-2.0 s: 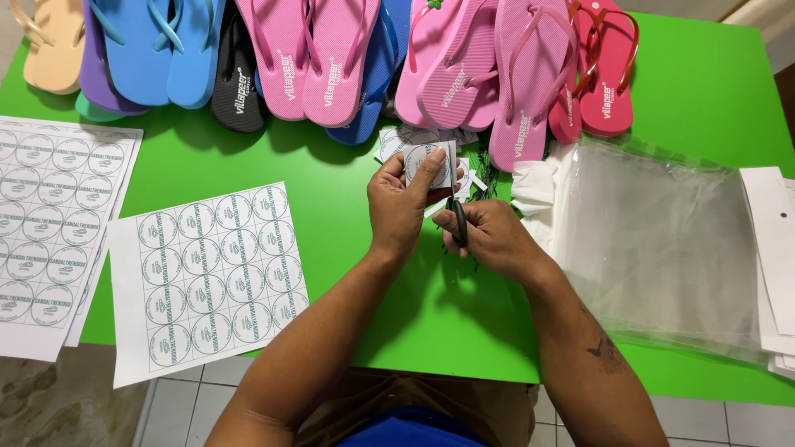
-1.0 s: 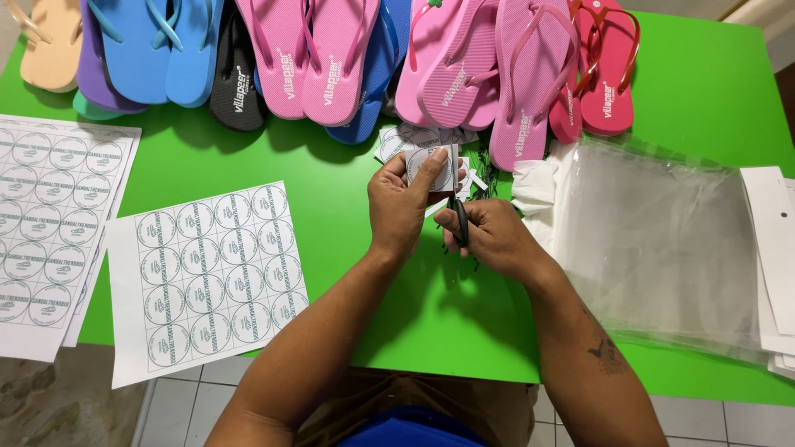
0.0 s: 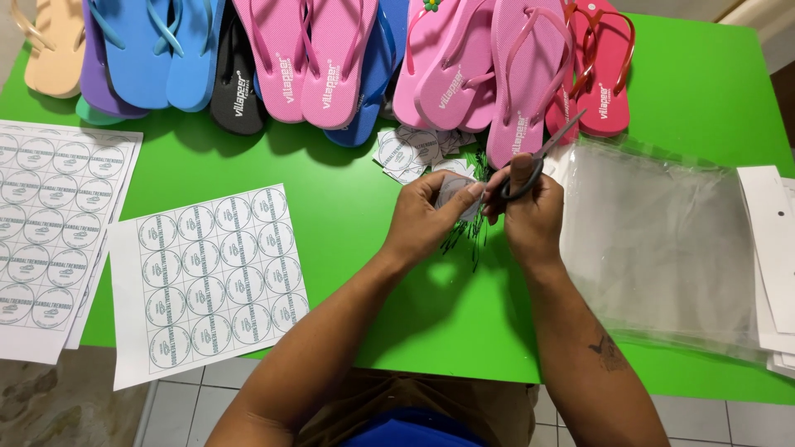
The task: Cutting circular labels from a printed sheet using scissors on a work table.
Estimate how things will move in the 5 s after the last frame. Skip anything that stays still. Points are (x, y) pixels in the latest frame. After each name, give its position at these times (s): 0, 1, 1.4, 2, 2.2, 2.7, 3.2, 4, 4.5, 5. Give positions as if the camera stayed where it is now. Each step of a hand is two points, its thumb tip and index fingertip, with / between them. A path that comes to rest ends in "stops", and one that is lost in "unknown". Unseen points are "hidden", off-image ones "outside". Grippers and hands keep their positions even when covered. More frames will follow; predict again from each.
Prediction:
black-handled scissors: (537, 161) (554, 161) (554, 160) (559, 160) (572, 158) (532, 170) (539, 165) (460, 213) stops
small square printed label: (457, 195) (421, 170) (414, 165) (404, 158) (404, 158) (404, 158) (404, 158) hidden hidden hidden
small square printed label: (452, 168) (452, 168) (452, 168) (472, 184) (452, 161) (465, 173) (464, 166) (431, 145) stops
left hand: (479, 187)/(473, 194) (428, 169)/(430, 156) (454, 195)/(432, 156) (463, 198)/(463, 174) (462, 173)/(446, 133) (446, 156)/(467, 165) (474, 174)/(464, 172) (442, 150)/(436, 154) (447, 151)/(439, 159) (446, 153)/(438, 161)
right hand: (523, 151)/(488, 188) (544, 154)/(503, 186) (547, 153)/(503, 184) (546, 152)/(505, 184) (562, 153)/(516, 175) (475, 175)/(513, 161) (488, 162)/(515, 159) (442, 212)/(446, 250) stops

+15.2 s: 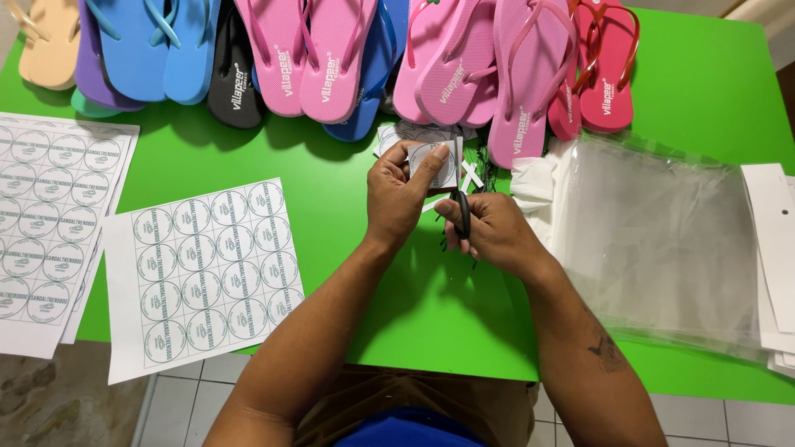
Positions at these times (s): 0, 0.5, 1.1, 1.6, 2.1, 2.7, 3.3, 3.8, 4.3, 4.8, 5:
black-handled scissors: (458, 199) (537, 152) (554, 155) (619, 164) (613, 161) (603, 157) (593, 156) (573, 157) (543, 160) (518, 167) (505, 171)
small square printed label: (432, 164) (395, 146) (401, 151) stops
printed sheet of circular labels: (204, 278) (204, 278) (204, 278) (204, 278) (204, 278) (204, 278) (204, 278) (204, 278) (204, 278) (231, 273) (308, 259)
left hand: (445, 147)/(439, 153) (393, 146)/(398, 135) (392, 140)/(373, 122) (445, 185)/(448, 176) (456, 192)/(471, 180) (465, 191)/(458, 196) (476, 185)/(488, 174) (468, 210)/(452, 202) (270, 164)/(235, 170) (310, 175)/(275, 192) (373, 153)/(333, 179)
right hand: (435, 200)/(449, 243) (520, 146)/(490, 187) (539, 149)/(502, 183) (617, 161)/(551, 169) (610, 158)/(547, 167) (601, 154)/(540, 168) (581, 146)/(529, 174) (559, 149)/(515, 179) (520, 154)/(489, 188) (494, 165)/(468, 190) (486, 179)/(465, 182)

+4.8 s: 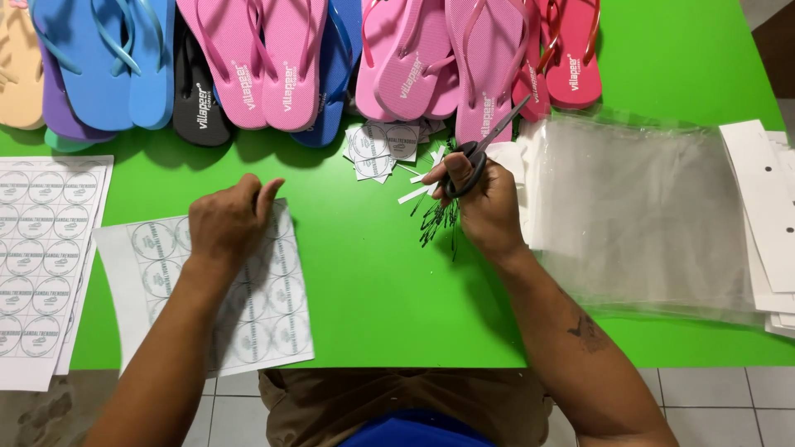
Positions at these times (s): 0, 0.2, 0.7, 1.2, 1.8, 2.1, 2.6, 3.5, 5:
black-handled scissors: (477, 153) (464, 158) (529, 139) (573, 128) (589, 13) (684, 9) (640, 6) (405, 131) (404, 127)
printed sheet of circular labels: (209, 291) (278, 268) (394, 173) (423, 118) (383, 34) outside outside outside outside
left hand: (281, 184)/(249, 205) (337, 156)/(302, 186) (343, 95)/(309, 125) (342, 134)/(345, 140) (314, 49)/(319, 20) (342, 158)/(407, 114) (436, 93)/(457, 131) (337, 53)/(346, 70) (343, 48)/(338, 47)
right hand: (452, 154)/(432, 182) (443, 169)/(429, 174) (475, 139)/(517, 130) (519, 112)/(564, 119) (515, 25)/(573, 2) outside (552, 4)/outside (378, 139)/(399, 180) (382, 133)/(403, 180)

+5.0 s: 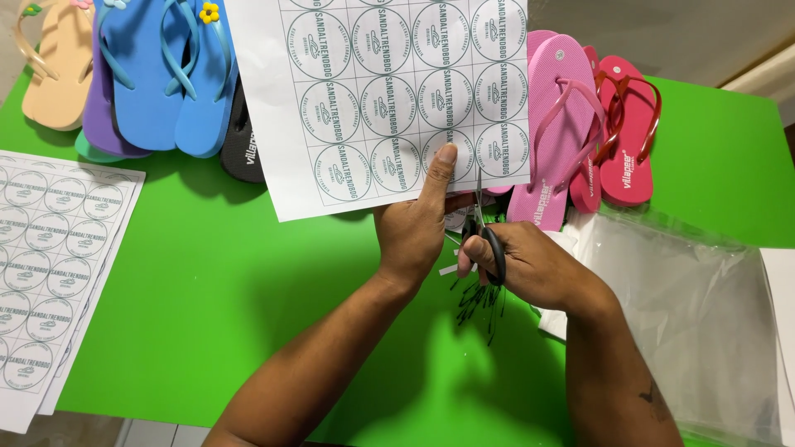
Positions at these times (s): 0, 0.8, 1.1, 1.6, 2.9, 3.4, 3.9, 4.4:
printed sheet of circular labels: (391, 81) (392, 80) (391, 81) (391, 81) (375, 78) (373, 77) (374, 76) (383, 81)
left hand: (442, 150)/(428, 137) (447, 149)/(432, 133) (439, 149)/(424, 135) (452, 148)/(437, 135) (450, 142)/(432, 133) (443, 138)/(430, 137) (458, 145)/(435, 136) (465, 151)/(441, 136)

